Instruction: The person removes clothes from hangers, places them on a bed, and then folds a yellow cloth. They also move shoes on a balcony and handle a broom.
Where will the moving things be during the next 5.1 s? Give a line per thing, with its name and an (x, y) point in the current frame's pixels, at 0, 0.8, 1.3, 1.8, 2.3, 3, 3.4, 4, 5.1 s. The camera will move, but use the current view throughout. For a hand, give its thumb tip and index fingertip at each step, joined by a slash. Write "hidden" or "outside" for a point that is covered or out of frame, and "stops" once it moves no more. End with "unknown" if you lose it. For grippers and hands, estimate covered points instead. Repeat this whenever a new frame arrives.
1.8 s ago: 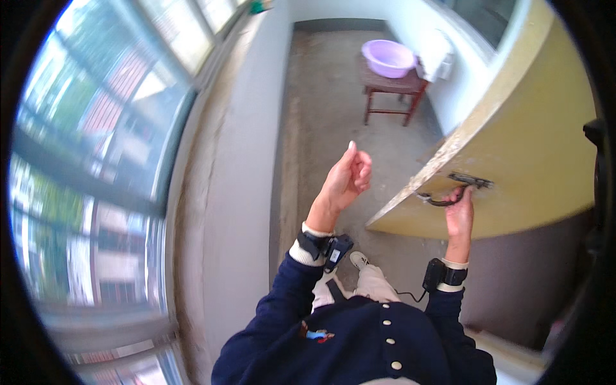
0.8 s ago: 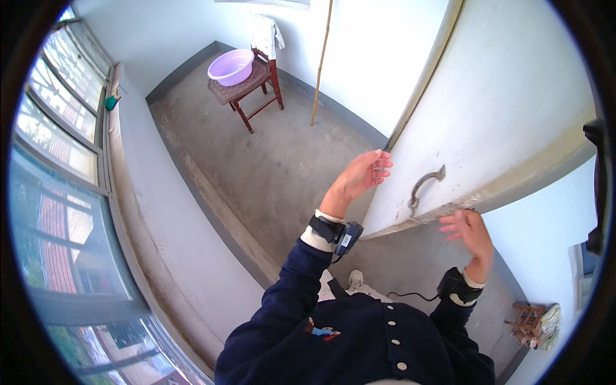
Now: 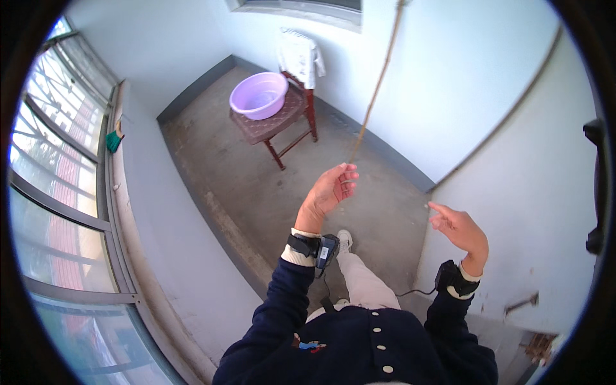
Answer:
red wooden chair with brown cushion: (272, 116) (272, 116) (272, 116) (270, 108) (268, 108) (264, 105) (262, 101) (260, 98) (257, 91)
left hand: (343, 165)/(353, 168) (224, 113)/(228, 110) (232, 122)/(235, 125) (231, 127)/(241, 133) (240, 130)/(249, 131) (244, 133)/(251, 135) (246, 134)/(250, 135) (243, 135)/(247, 137) (241, 139)/(244, 140)
right hand: (436, 224)/(433, 205) (285, 51)/(286, 54) (291, 33)/(297, 29) (288, 38)/(294, 36) (293, 36)/(297, 35) (293, 35)/(297, 35) (292, 36)/(295, 34) (288, 36)/(292, 31) (287, 35)/(289, 32)

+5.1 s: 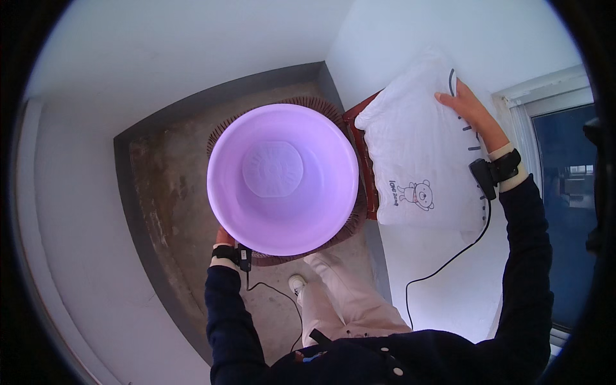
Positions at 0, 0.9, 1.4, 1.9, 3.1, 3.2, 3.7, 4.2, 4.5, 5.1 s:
red wooden chair with brown cushion: (289, 181) (405, 217) (405, 217) hidden hidden hidden hidden hidden hidden hidden
purple plastic basin: (283, 180) (383, 180) (383, 180) hidden hidden hidden hidden hidden hidden hidden
white shirt with bear print: (422, 154) (467, 150) (467, 150) hidden hidden hidden hidden hidden hidden hidden
left hand: (227, 216)/(232, 210) (222, 169)/(229, 166) (487, 219)/(490, 222) (492, 294)/(488, 298) outside outside outside outside outside/(488, 384) (489, 381)/(489, 380)
right hand: (438, 94)/(438, 75) (474, 220)/(473, 202) (486, 312)/(488, 301) (463, 342)/(465, 332) unknown

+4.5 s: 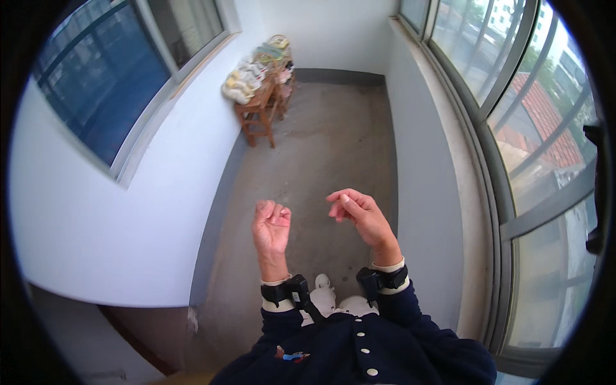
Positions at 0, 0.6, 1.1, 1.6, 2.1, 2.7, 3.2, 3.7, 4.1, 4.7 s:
pair of cream shoes with yellow tongues: (238, 90) (238, 90) (238, 90) (238, 90) (238, 90) (235, 96) (239, 95) (247, 101) stops
left hand: (266, 205)/(260, 215) (294, 79)/(292, 86) (281, 63)/(280, 67) (251, 78)/(254, 79) (250, 84)/(250, 83) (247, 95)/(242, 102) (247, 96)/(242, 98) (254, 101)/(250, 102) (253, 100)/(250, 103) (240, 110)/(241, 116)
right hand: (342, 198)/(329, 202) (350, 67)/(342, 72) (330, 45)/(325, 50) (291, 42)/(289, 46) (268, 54)/(267, 58) (257, 79)/(258, 73) (260, 76)/(258, 74) (264, 81)/(264, 80) (261, 83)/(263, 81) (262, 73)/(265, 76)

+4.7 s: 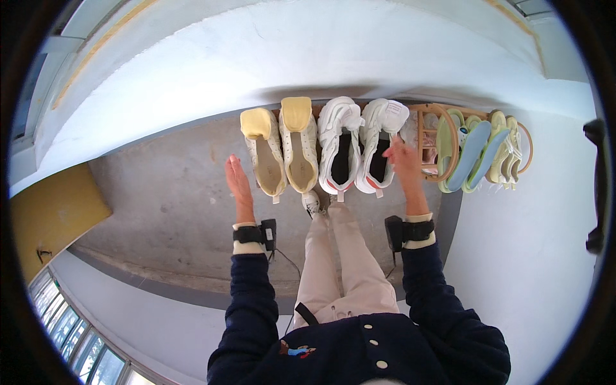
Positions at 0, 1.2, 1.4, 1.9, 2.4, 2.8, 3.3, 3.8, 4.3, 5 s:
small wooden stool: (319, 135) (324, 149) (326, 155) (323, 142) (322, 137) (317, 139) (315, 138) (311, 140) (315, 138) (322, 139)
left hand: (235, 158)/(237, 155) (243, 158)/(264, 153) (247, 162)/(266, 157) (250, 156)/(269, 151) (247, 150)/(266, 142) (242, 154)/(261, 145) (240, 154)/(259, 145) (239, 155)/(256, 146) (241, 153)/(259, 144) (248, 150)/(263, 141)
right hand: (387, 147)/(388, 150) (408, 146)/(388, 148) (412, 150)/(393, 153) (410, 144)/(387, 145) (410, 138)/(386, 134) (401, 137)/(377, 135) (400, 140)/(376, 134) (396, 136)/(373, 136) (400, 143)/(384, 134) (402, 154)/(390, 140)

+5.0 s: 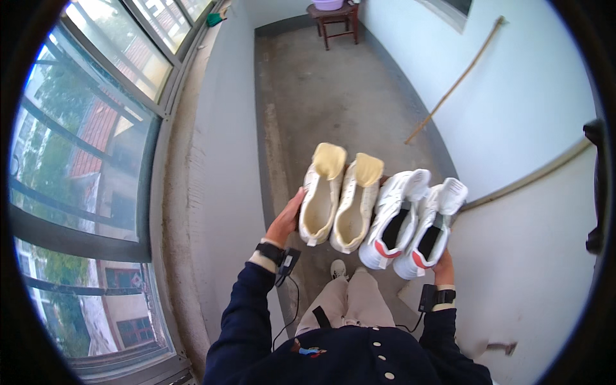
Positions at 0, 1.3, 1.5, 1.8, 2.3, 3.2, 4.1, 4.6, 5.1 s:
pair of cream shoes with yellow tongues: (340, 199) (335, 197) (331, 198) (332, 198) (329, 202) (345, 187) stops
bamboo pole with hook: (456, 83) (456, 83) (456, 83) (456, 83) (456, 83) (456, 83) (498, 84) (512, 126) (525, 134)
left hand: (303, 186)/(319, 188) (292, 188)/(311, 194) (286, 188)/(307, 193) (285, 187)/(307, 193) (283, 185)/(303, 195) (292, 186)/(301, 197) (363, 130)/(362, 135) (362, 129)/(365, 137) (317, 133)/(327, 139)
right hand: (443, 247)/(434, 233) (444, 234)/(423, 230) (440, 234)/(419, 231) (439, 236)/(419, 234) (438, 241)/(415, 242) (480, 191)/(472, 196) (501, 63)/(496, 69) (518, 106)/(516, 113) (526, 111)/(531, 120)

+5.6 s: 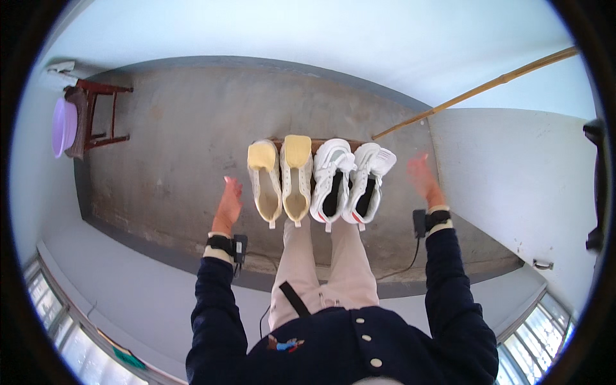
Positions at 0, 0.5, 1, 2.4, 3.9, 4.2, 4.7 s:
small wooden stool: (314, 171) (316, 169) (315, 170) (313, 204) stops
pair of cream shoes with yellow tongues: (281, 181) (283, 178) (282, 178) (282, 170) (279, 152) stops
pair of white sneakers with red heels: (350, 183) (354, 185) (353, 182) (352, 180) (359, 170) stops
left hand: (225, 177)/(236, 180) (241, 172)/(261, 171) (240, 169)/(260, 163) (277, 197)/(263, 189) (282, 170)/(279, 164) (287, 170)/(280, 162) (282, 167)/(280, 160)
right hand: (426, 154)/(413, 157) (392, 168)/(374, 166) (392, 170)/(372, 167) (354, 195)/(371, 191) (358, 185)/(365, 178) stops

